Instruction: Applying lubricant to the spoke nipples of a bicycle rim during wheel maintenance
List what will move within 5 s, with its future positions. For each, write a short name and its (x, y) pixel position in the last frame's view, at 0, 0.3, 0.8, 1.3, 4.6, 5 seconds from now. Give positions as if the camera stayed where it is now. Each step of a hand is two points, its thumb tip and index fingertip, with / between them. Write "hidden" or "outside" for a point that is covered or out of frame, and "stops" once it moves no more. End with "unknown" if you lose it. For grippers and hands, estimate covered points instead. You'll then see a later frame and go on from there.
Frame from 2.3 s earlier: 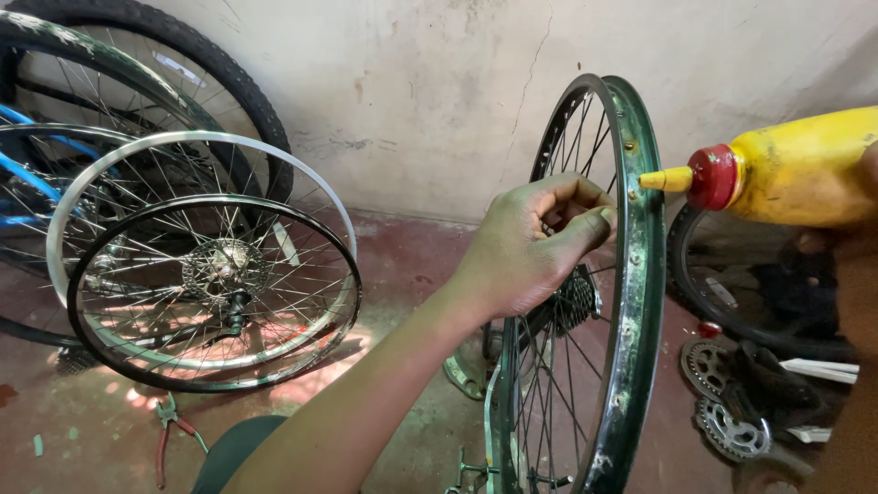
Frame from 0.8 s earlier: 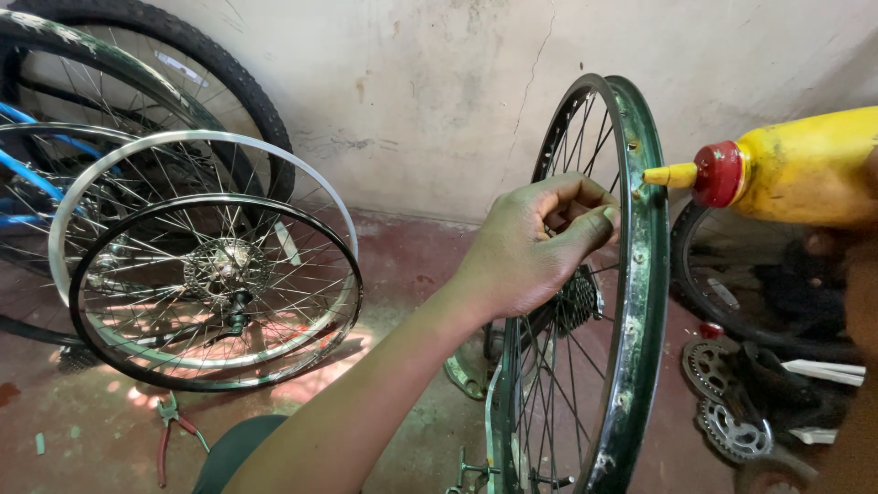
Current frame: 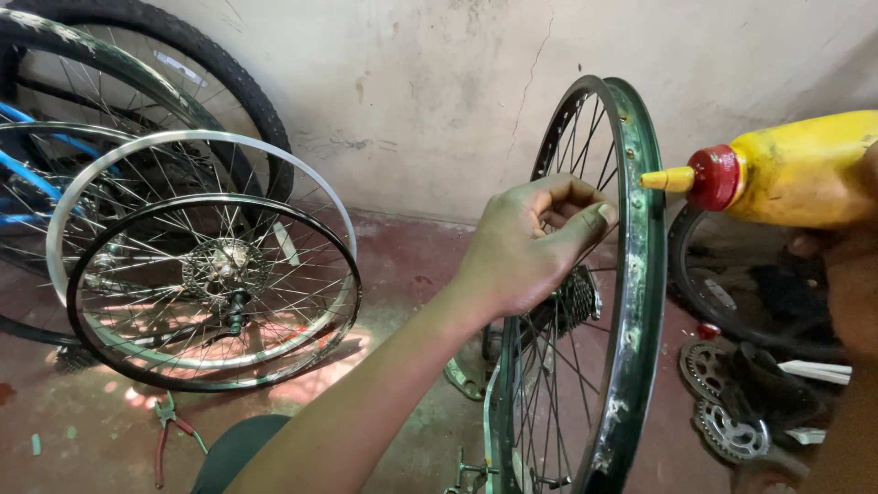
right hand: outside/(831, 154) (877, 161)/(829, 158) (877, 171)/(814, 174) outside/(844, 160) unknown

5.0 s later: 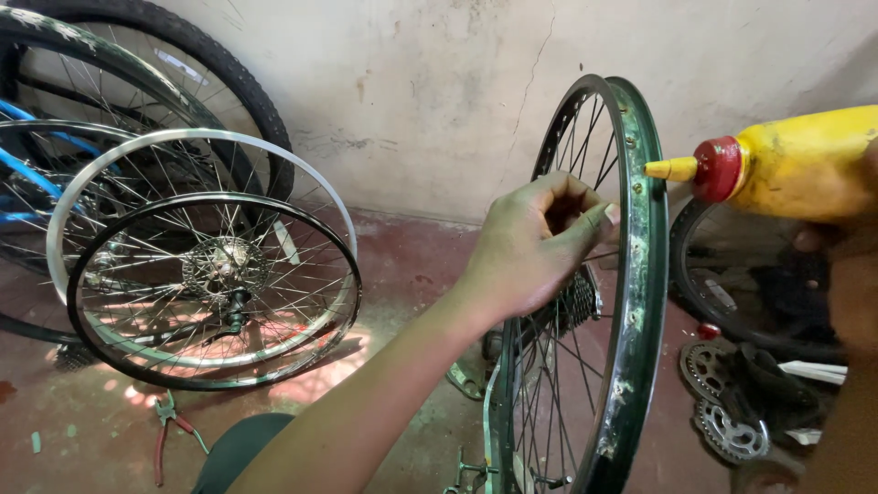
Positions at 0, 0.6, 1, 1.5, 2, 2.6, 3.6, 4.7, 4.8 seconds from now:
left hand: (607, 218)/(601, 223) (602, 218)/(605, 211) (603, 220)/(605, 219) (605, 219)/(607, 214) (605, 218)/(604, 217) (606, 219)/(608, 215) (614, 229)/(622, 228) stops
right hand: outside/(828, 164) outside/(842, 148) outside/(830, 155) (877, 153)/(837, 143) outside/(844, 140) outside/(842, 134) outside/(849, 141) outside/(842, 145) outside/(842, 146)

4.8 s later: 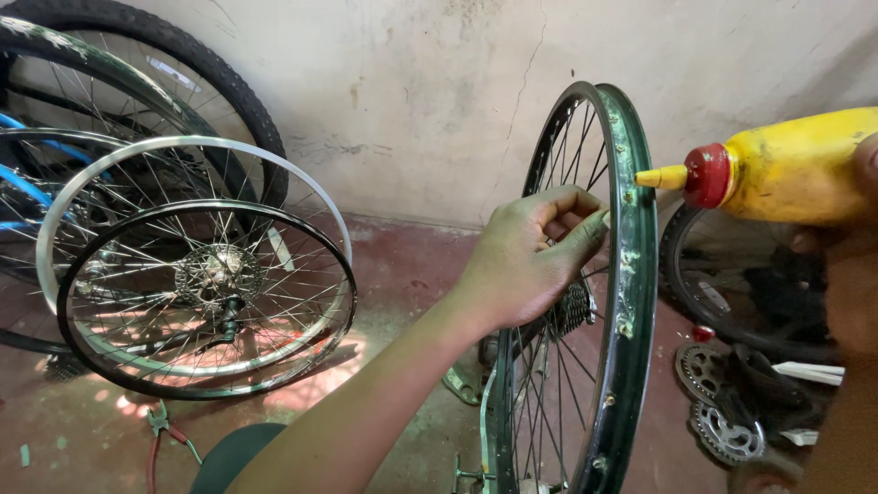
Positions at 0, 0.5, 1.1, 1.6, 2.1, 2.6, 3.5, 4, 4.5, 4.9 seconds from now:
left hand: (605, 229)/(612, 237) (599, 224)/(589, 228) (599, 218)/(615, 230) (599, 229)/(614, 233) (603, 230)/(614, 233) (605, 227)/(613, 233) (602, 220)/(589, 217) (600, 239)/(618, 217) stops
right hand: (876, 155)/(833, 147) outside/(843, 148) outside/(839, 146) outside/(844, 150) outside/(840, 147) outside/(845, 147) outside/(848, 146) outside/(848, 153) stops

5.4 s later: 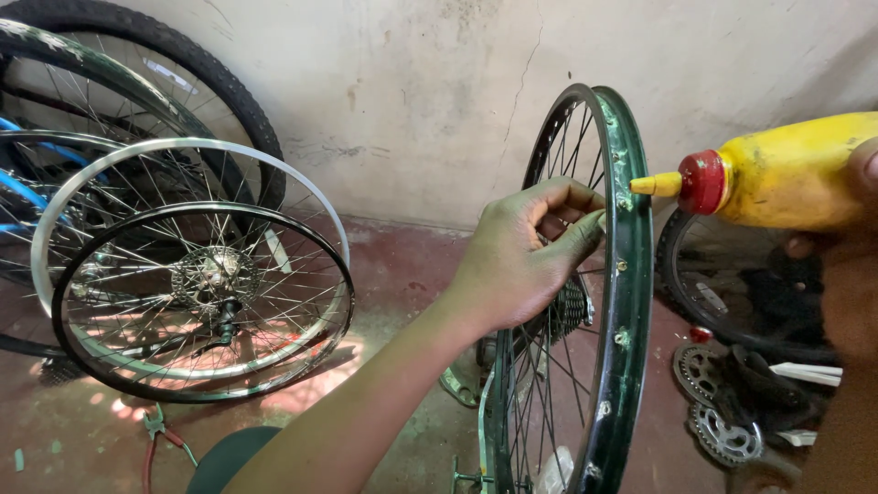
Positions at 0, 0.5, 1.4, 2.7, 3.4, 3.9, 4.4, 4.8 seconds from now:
right hand: (875, 162)/(838, 149) outside/(827, 160) outside/(824, 170) (871, 164)/(830, 158) (872, 162)/(831, 158) (870, 165)/(834, 155) (865, 158)/(824, 153) (869, 154)/(824, 151)

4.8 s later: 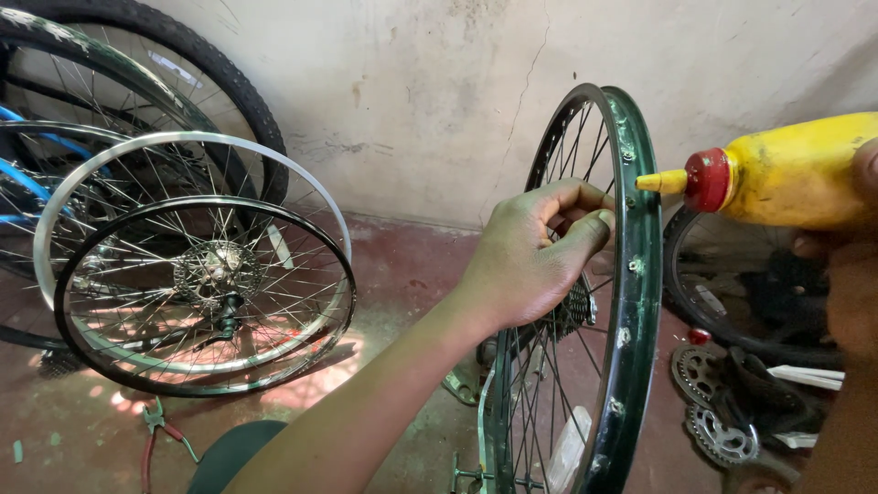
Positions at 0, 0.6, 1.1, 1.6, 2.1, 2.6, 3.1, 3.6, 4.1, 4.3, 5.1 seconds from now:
yellow oil bottle with red cap: (789, 173) (813, 169) (793, 177) (810, 165) (805, 168) (803, 162) (792, 151) stops
left hand: (602, 227)/(618, 222) (596, 195)/(594, 185) (749, 260)/(672, 114) (706, 338)/(617, 131) (649, 421)/(583, 362) (664, 373)/(618, 295) (668, 371)/(634, 281) (668, 366)/(640, 263) (668, 365)/(634, 263) (669, 365)/(642, 246) (669, 362)/(631, 288)
right hand: (875, 160)/(830, 157) outside/(818, 136) outside/(770, 145) outside/(791, 127) outside/(855, 137) outside/(854, 137) outside/(843, 119) outside/(840, 125) outside/(837, 118) outside/(847, 118) outside/(846, 121)

